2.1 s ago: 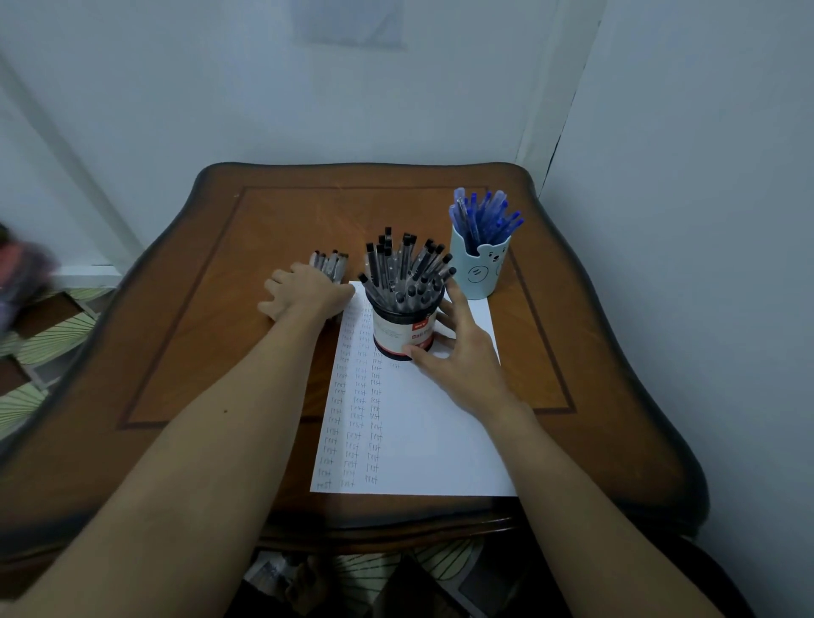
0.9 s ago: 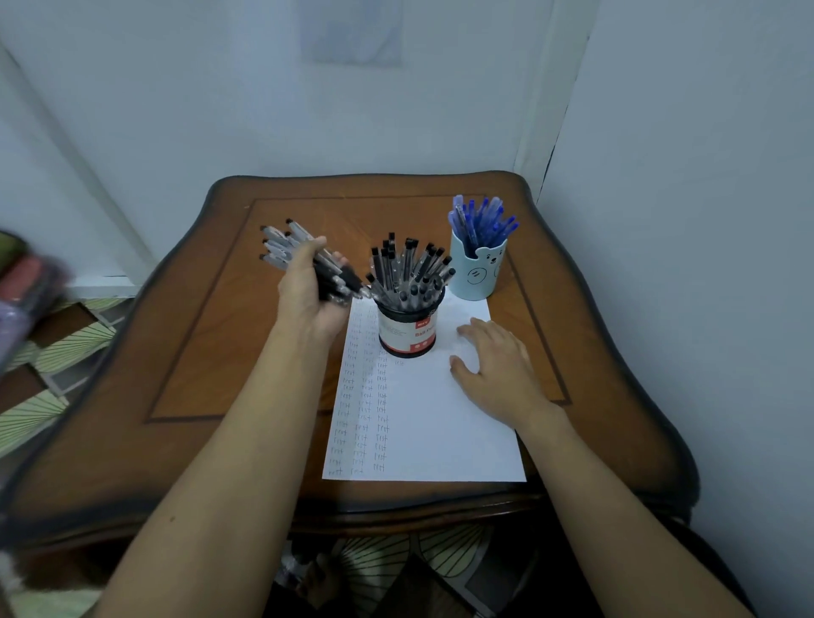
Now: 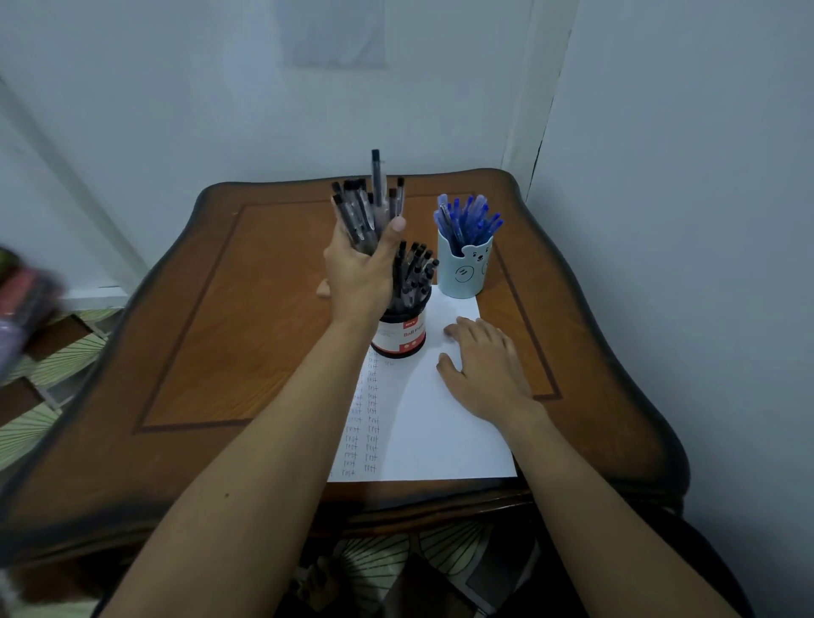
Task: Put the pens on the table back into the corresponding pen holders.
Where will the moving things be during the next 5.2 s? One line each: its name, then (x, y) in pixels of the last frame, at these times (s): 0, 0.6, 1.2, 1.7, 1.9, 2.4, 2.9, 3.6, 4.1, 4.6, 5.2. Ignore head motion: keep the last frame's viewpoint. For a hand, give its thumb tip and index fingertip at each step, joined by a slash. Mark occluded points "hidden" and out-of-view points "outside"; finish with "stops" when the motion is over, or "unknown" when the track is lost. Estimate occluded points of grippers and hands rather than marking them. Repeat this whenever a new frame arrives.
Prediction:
bunch of black pens: (370, 223) (375, 243) (373, 248) (376, 244) (379, 242) (378, 246) (387, 253) (395, 253) (400, 258) hidden hidden
black pen: hidden hidden (296, 258) (344, 252) hidden hidden hidden hidden hidden hidden hidden
left hand: (405, 217)/(387, 215) (393, 261)/(379, 264) (301, 254)/(322, 268) (365, 259)/(345, 244) (393, 274)/(349, 234) (437, 283)/(360, 205) (429, 278)/(373, 218) (419, 252)/(387, 203) (414, 244)/(403, 241) (388, 255)/(396, 218) (378, 294)/(342, 234)

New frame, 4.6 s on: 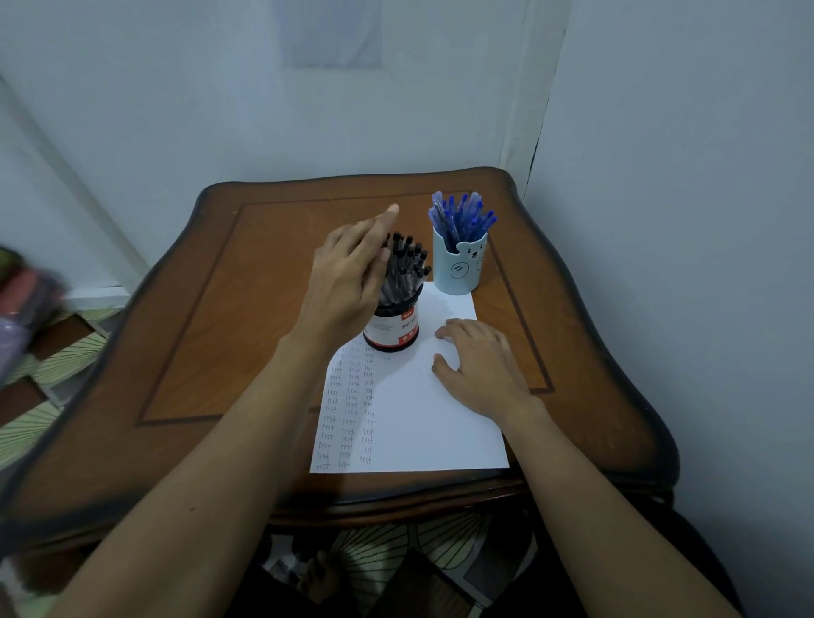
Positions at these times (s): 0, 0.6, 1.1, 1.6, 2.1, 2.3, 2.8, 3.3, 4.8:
black pen: hidden hidden hidden hidden (382, 252) (382, 252) (382, 252) (382, 252) (315, 274)
black pen holder with red and white label: (393, 320) (393, 320) (391, 318) (372, 296) (352, 268) (347, 264) (403, 296) stops
left hand: (383, 251)/(390, 215) (373, 289)/(337, 231) (402, 335)/(357, 272) (393, 301)/(341, 258) (374, 269)/(319, 234) (370, 267)/(315, 230) (424, 297)/(375, 254) (344, 296)/(345, 275) (320, 281)/(302, 269)
right hand: (439, 352)/(437, 329) (439, 350)/(436, 328) (441, 339)/(440, 311) (441, 331)/(446, 301) (448, 276)/(488, 230) (442, 275)/(485, 227) (458, 297)/(482, 249) (455, 317)/(462, 294) (454, 317)/(463, 295)

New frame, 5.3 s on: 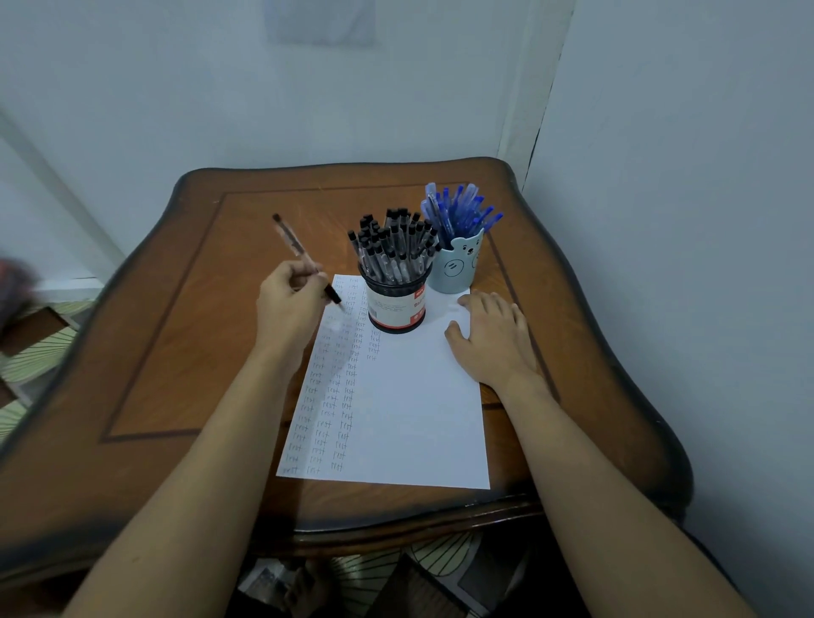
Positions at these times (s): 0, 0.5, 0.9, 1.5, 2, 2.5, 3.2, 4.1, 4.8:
black pen: (309, 264) (339, 235) (359, 238) hidden hidden hidden hidden hidden hidden
black pen holder with red and white label: (396, 301) (396, 301) (396, 301) (396, 301) (396, 300) (378, 288) (340, 264) stops
light blue bear holder with blue pens: (455, 262) (455, 262) (455, 262) (455, 262) (455, 262) (452, 261) (440, 256) (437, 252) (451, 253)
left hand: (318, 275)/(324, 271) (366, 257)/(346, 247) (363, 247)/(335, 217) (373, 261)/(368, 247) (405, 317)/(362, 252) (395, 298)/(345, 239) (361, 265)/(305, 223) (365, 276)/(301, 226) (363, 277)/(301, 228)
right hand: (453, 320)/(461, 297) (452, 319)/(461, 296) (453, 321)/(461, 296) (452, 320)/(461, 294) (453, 320)/(464, 290) (447, 290)/(482, 228) (434, 295)/(468, 245) (426, 265)/(461, 215) (439, 268)/(482, 220)

